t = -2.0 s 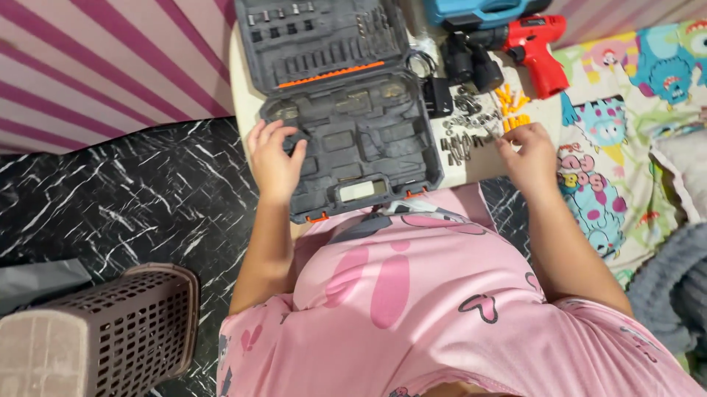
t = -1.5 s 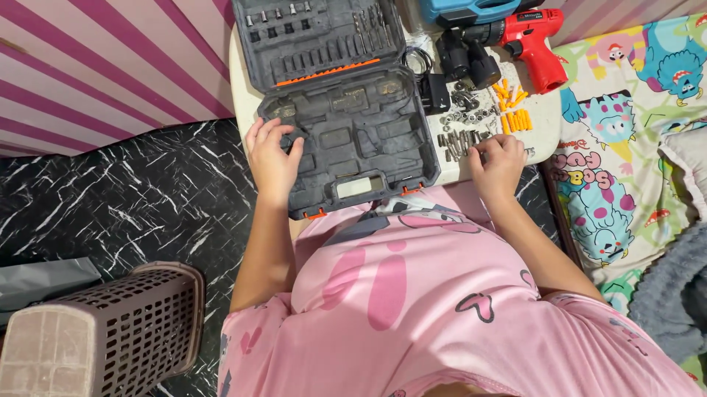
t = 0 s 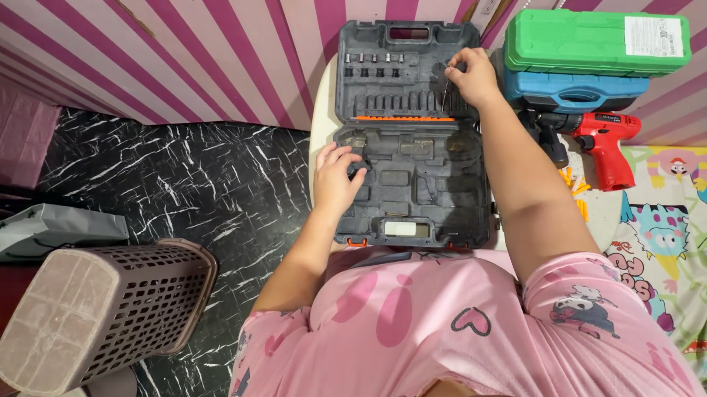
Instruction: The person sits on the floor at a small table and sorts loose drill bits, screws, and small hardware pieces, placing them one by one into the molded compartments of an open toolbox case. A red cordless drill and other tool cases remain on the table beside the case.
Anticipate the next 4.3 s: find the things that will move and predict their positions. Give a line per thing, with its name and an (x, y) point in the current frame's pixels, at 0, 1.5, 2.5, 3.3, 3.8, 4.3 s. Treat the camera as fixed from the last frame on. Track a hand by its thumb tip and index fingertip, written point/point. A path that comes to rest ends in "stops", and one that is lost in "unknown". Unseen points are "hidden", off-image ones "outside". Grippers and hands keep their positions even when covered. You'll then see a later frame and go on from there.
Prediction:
long dark drill bit: (446, 93) (490, 118) hidden hidden hidden hidden
thin metal drill bit: hidden hidden (489, 114) (590, 210) hidden hidden
right hand: (448, 74)/(452, 67) (481, 119)/(482, 117) (493, 119)/(499, 123) (597, 209)/(599, 204) (495, 135)/(497, 129) (444, 81)/(456, 67)

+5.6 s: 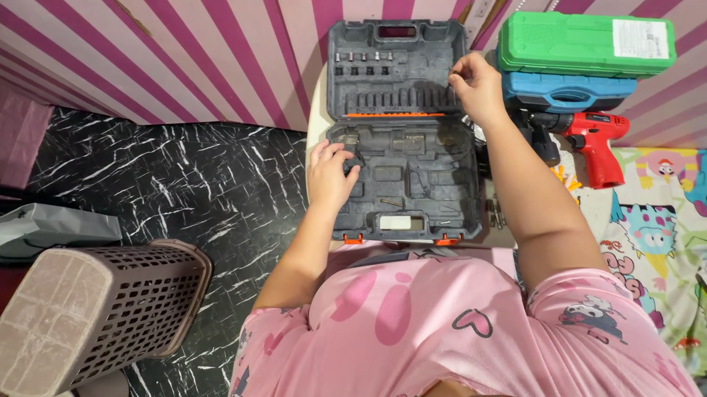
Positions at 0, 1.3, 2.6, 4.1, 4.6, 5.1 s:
thin metal drill bit: (452, 88) (604, 192) hidden hidden hidden hidden
right hand: (455, 73)/(460, 70) (609, 199)/(608, 193) (446, 77)/(455, 66) (452, 68)/(459, 66) (444, 77)/(458, 69) (448, 70)/(455, 69)

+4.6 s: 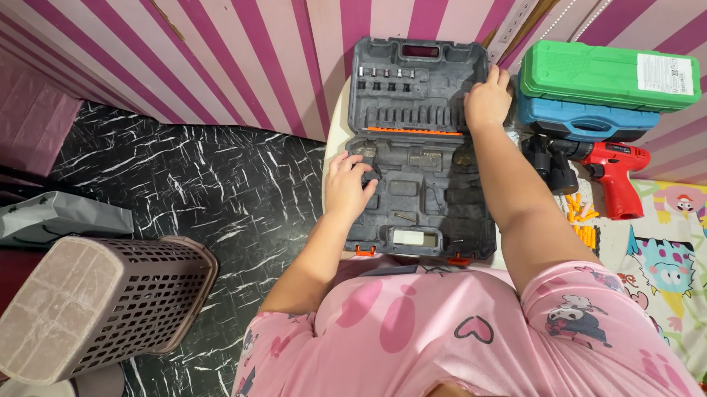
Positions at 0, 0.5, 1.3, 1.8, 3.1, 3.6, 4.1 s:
left hand: (373, 183)/(368, 171) (372, 183)/(367, 172) (396, 150)/(385, 119) (394, 142)/(387, 120) (397, 138)/(389, 115) (398, 136)/(391, 112) (342, 139)/(335, 122)
right hand: (466, 97)/(481, 91) (471, 91)/(478, 91) (464, 86)/(470, 83) (479, 66)/(483, 69) (620, 236)/(623, 229) (602, 249)/(606, 236) (597, 220)/(602, 217)

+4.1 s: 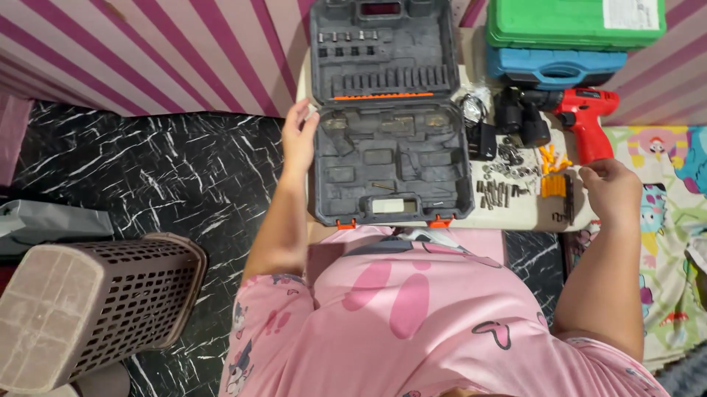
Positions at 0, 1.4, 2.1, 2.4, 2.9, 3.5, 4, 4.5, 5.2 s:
small silver socket: hidden hidden (513, 142) (538, 178) (540, 195) hidden hidden hidden hidden
left hand: (318, 113)/(309, 96) (321, 112)/(318, 102) (332, 115)/(330, 103) (333, 115)/(332, 103) (335, 113)/(334, 100) (329, 114)/(327, 103) stops
right hand: (580, 168)/(584, 164) (323, 39)/(323, 32) (517, 143)/(518, 129) (541, 185)/(545, 173) (540, 203)/(547, 194) (411, 92)/(406, 78) (350, 42)/(344, 27) stops

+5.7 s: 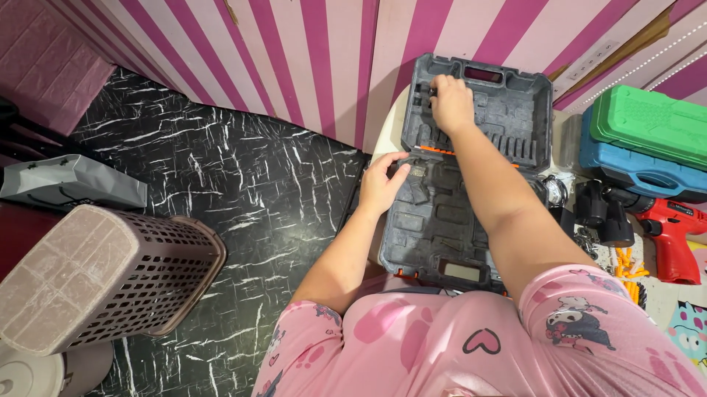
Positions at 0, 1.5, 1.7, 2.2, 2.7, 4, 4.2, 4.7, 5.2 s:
small silver socket: (433, 92) (616, 316) (614, 315) hidden hidden hidden hidden hidden hidden
small silver socket: hidden hidden hidden hidden (449, 95) (451, 84) (499, 107) (635, 310) (612, 310)
right hand: (432, 100)/(433, 86) (616, 330)/(630, 320) (610, 322)/(623, 314) (600, 255)/(612, 246) (452, 110)/(454, 91) (449, 87)/(454, 80) (502, 113)/(510, 103) (633, 313)/(644, 309) (612, 317)/(617, 314)

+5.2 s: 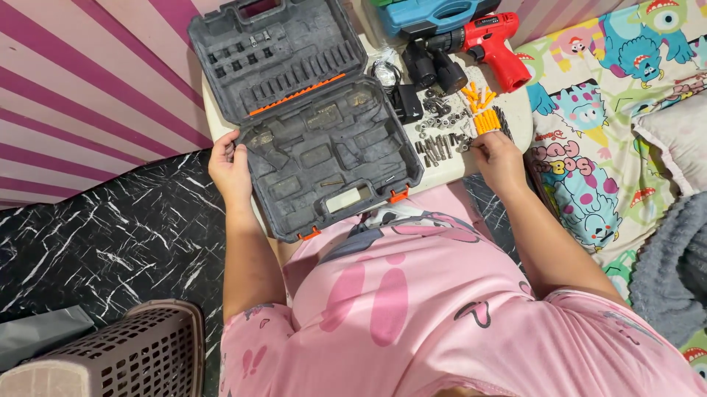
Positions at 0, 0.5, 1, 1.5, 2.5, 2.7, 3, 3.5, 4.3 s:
right hand: (475, 150)/(477, 145) (407, 103)/(406, 95) (254, 56)/(244, 45) (253, 47)/(251, 44) (247, 45)/(246, 42) (248, 47)/(245, 43) stops

